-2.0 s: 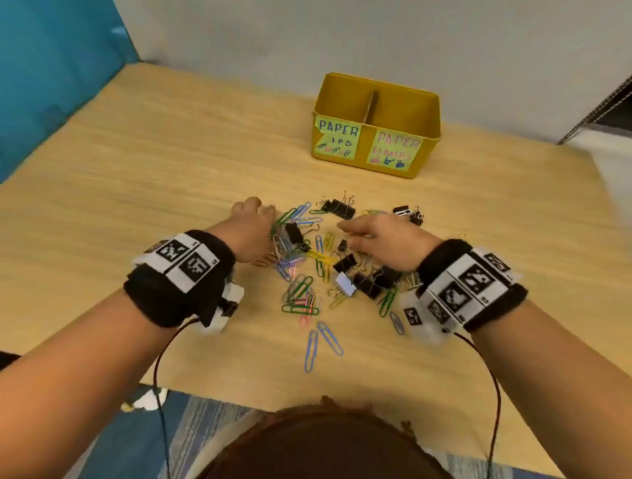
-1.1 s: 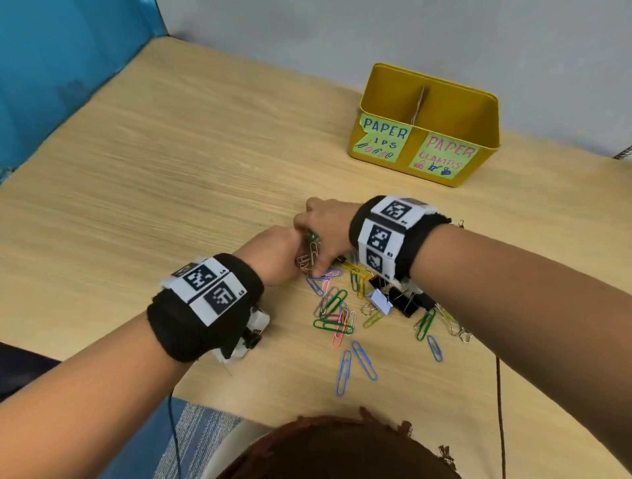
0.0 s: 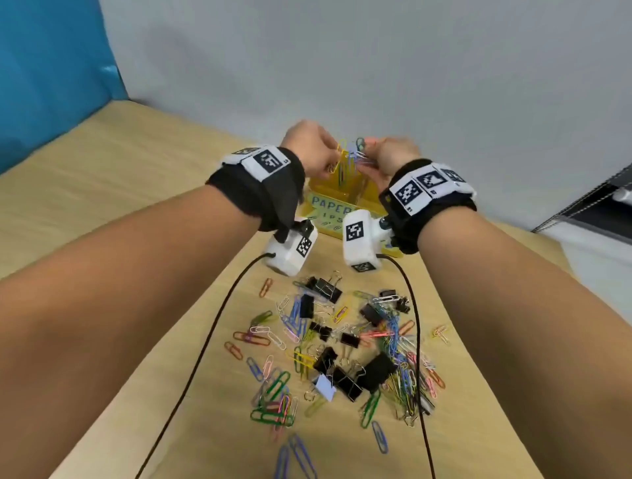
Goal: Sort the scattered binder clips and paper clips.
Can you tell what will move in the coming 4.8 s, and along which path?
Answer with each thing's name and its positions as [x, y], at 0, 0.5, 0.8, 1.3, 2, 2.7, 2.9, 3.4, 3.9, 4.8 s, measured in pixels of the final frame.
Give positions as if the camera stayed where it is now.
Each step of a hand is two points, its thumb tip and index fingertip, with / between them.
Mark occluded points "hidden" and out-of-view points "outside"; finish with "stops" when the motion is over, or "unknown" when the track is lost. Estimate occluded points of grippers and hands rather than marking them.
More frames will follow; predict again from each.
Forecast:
wide black binder clip: [327, 289] [327, 289] [327, 289] [327, 289] [327, 289] [327, 289] [327, 289] [327, 270] [324, 261] [324, 261]
bunch of green and yellow paper clips: hidden hidden hidden [277, 381] [286, 343] [352, 153] hidden hidden hidden hidden
left hand: [339, 155]/[339, 160] [263, 297]/[282, 295] [247, 334]/[264, 313] [256, 409]/[265, 330] [264, 336]/[268, 332] [339, 168]/[343, 161] [343, 173]/[344, 159] [261, 327]/[285, 316] [278, 267]/[306, 238] [290, 301]/[313, 298]
right hand: [364, 151]/[361, 143] [297, 298]/[287, 301] [298, 291]/[288, 290] [297, 322]/[273, 323] [304, 334]/[294, 331] [362, 157]/[356, 148] [369, 165]/[348, 154] [347, 276]/[338, 274] [338, 283]/[319, 286] [363, 270]/[343, 260]

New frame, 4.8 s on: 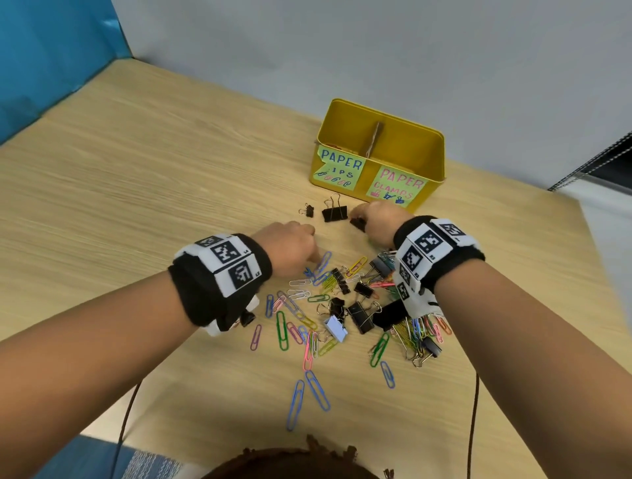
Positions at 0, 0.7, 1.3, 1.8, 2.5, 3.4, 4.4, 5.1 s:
black binder clip: hidden hidden hidden [358, 277] [343, 250] [318, 242] [283, 220] [283, 220]
bunch of blue paper clips: hidden hidden hidden hidden hidden [289, 305] [278, 310] [282, 265]
bunch of yellow paper clips: hidden hidden hidden hidden hidden [317, 307] [310, 315] [330, 264]
left hand: [301, 253]/[323, 252] [293, 287]/[337, 274] [294, 279]/[326, 252] [302, 275]/[345, 262] [305, 274]/[321, 274] [317, 252]/[324, 234] [258, 319]/[269, 278] [283, 274]/[284, 268]
right hand: [372, 223]/[353, 215] [338, 235]/[333, 238] [337, 229]/[338, 223] [361, 257]/[353, 263] [359, 256]/[350, 258] [332, 251]/[346, 245] [299, 304]/[294, 281] [326, 262]/[323, 257]

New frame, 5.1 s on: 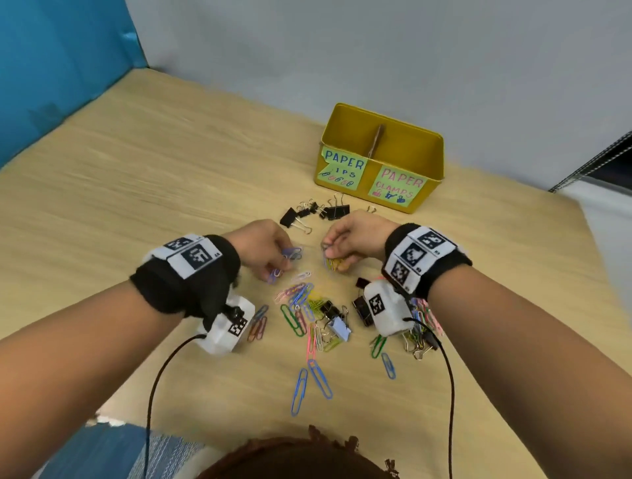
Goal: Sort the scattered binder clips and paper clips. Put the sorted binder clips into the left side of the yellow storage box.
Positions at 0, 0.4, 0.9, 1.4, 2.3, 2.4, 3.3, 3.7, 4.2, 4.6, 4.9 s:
large black binder clip: [389, 309] [389, 309] [389, 309] [389, 309] [358, 244] [359, 252] [370, 246] [367, 240] [366, 239] [342, 223] [324, 211]
wide black binder clip: [338, 211] [338, 211] [338, 211] [338, 211] [338, 211] [338, 211] [338, 211] [338, 211] [338, 211] [324, 196] [326, 197]
black binder clip: [288, 217] [288, 217] [288, 217] [288, 217] [288, 217] [288, 217] [288, 217] [288, 217] [288, 217] [278, 215] [276, 215]
bunch of blue paper clips: [287, 260] [352, 122] hidden hidden hidden hidden hidden hidden hidden hidden hidden
bunch of yellow paper clips: [333, 259] [376, 113] hidden hidden hidden hidden hidden hidden hidden hidden hidden
left hand: [288, 268]/[289, 262] [357, 127]/[353, 123] [358, 259]/[380, 255] [320, 275]/[342, 253] [326, 265]/[346, 254] [337, 309]/[359, 295] [364, 279]/[373, 243] [367, 301]/[381, 242] [355, 259]/[380, 235] [352, 252]/[371, 219] [411, 290]/[439, 259]
right hand: [329, 256]/[326, 252] [373, 114]/[376, 106] [390, 255]/[385, 259] [357, 276]/[353, 278] [345, 230]/[359, 225] [354, 229]/[364, 222] [387, 283]/[372, 276] [402, 283]/[388, 255] [393, 281]/[371, 256] [447, 310]/[449, 307] [472, 361]/[479, 362]

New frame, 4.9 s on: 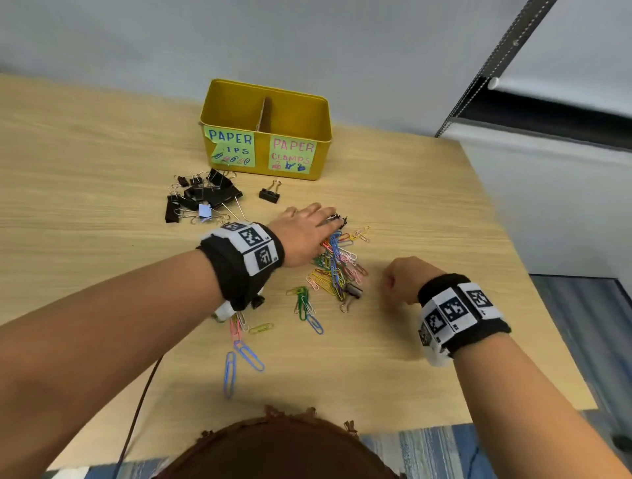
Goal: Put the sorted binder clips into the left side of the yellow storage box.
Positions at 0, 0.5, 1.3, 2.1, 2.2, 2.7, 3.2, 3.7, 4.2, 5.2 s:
dark grey binder clip: [354, 291] [401, 293] hidden hidden hidden [410, 291] stops
small black binder clip: [318, 214] [318, 214] [329, 226] [337, 204] stops
large blue paper clip: [229, 375] [229, 375] [229, 375] [229, 375] [229, 375] [229, 376] [256, 350] stops
large bunch of colored paper clips: [338, 263] [336, 274] [334, 271] [317, 277] [313, 277] [288, 285] [289, 283] [291, 249] [249, 61] hidden
left hand: [324, 250]/[343, 216] [322, 293]/[329, 261] [323, 281]/[328, 238] [169, 280]/[202, 253] [163, 306]/[185, 274] [192, 325]/[217, 281] [286, 310]/[286, 245] [255, 249]/[261, 238] [235, 77]/[238, 75] [235, 295]/[256, 269]
right hand: [389, 298]/[393, 296] [391, 280]/[402, 274] [325, 230]/[332, 222] [358, 274]/[353, 259] [335, 279]/[333, 268] [243, 375]/[213, 375] [289, 314]/[294, 257] [320, 242]/[312, 233] [265, 57]/[260, 42] [285, 250]/[279, 246]

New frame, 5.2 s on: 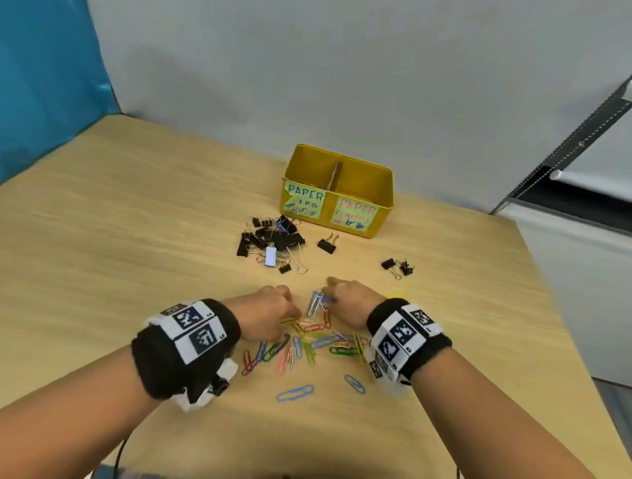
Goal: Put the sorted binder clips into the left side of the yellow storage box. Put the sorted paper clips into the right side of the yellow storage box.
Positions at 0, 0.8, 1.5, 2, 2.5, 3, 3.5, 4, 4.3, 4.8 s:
bunch of colored paper clips: [314, 338] [305, 342] [308, 344] [310, 328] [334, 230] [324, 169] hidden hidden hidden hidden
left hand: [285, 334]/[306, 312] [265, 361]/[290, 326] [301, 398]/[295, 323] [286, 335]/[298, 327] [307, 235]/[314, 228] [321, 161]/[321, 156] [285, 217]/[288, 215] [252, 228]/[266, 215] [281, 230]/[280, 226] [278, 269]/[282, 270]
right hand: [335, 300]/[328, 295] [339, 355]/[337, 329] [306, 384]/[311, 305] [316, 337]/[312, 320] [343, 231]/[343, 222] [329, 155]/[322, 147] [317, 258]/[305, 259] [304, 229]/[289, 220] [308, 240]/[289, 231] [317, 235]/[306, 232]

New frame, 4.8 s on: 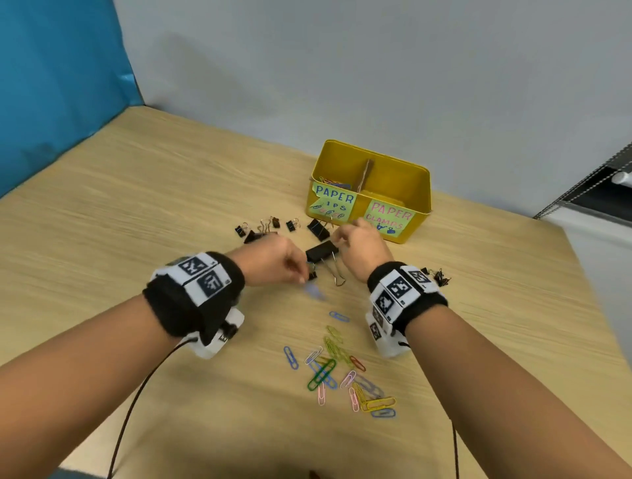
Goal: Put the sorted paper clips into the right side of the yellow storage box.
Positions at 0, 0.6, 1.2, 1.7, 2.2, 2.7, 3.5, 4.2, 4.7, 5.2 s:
bunch of colored paper clips: [339, 375] [339, 375] [330, 366] [337, 343] [364, 244] [353, 160] hidden hidden hidden hidden
small bunch of paper clips: hidden hidden hidden hidden [333, 361] [333, 361] [331, 354] [337, 351] [347, 358] [335, 342]
left hand: [304, 278]/[308, 279] [274, 427]/[285, 354] [324, 401]/[338, 319] [326, 352]/[327, 338] [334, 250]/[332, 239] [350, 161]/[340, 159] [315, 382]/[305, 362] [325, 372]/[324, 361] [334, 387]/[337, 371] [329, 377]/[328, 366]
right hand: [346, 240]/[333, 236] [379, 416]/[372, 360] [327, 402]/[336, 324] [343, 353]/[341, 339] [365, 241]/[366, 232] [353, 146]/[352, 147] [354, 399]/[358, 384] [358, 378]/[359, 372] [353, 376]/[357, 370] [353, 351]/[347, 349]

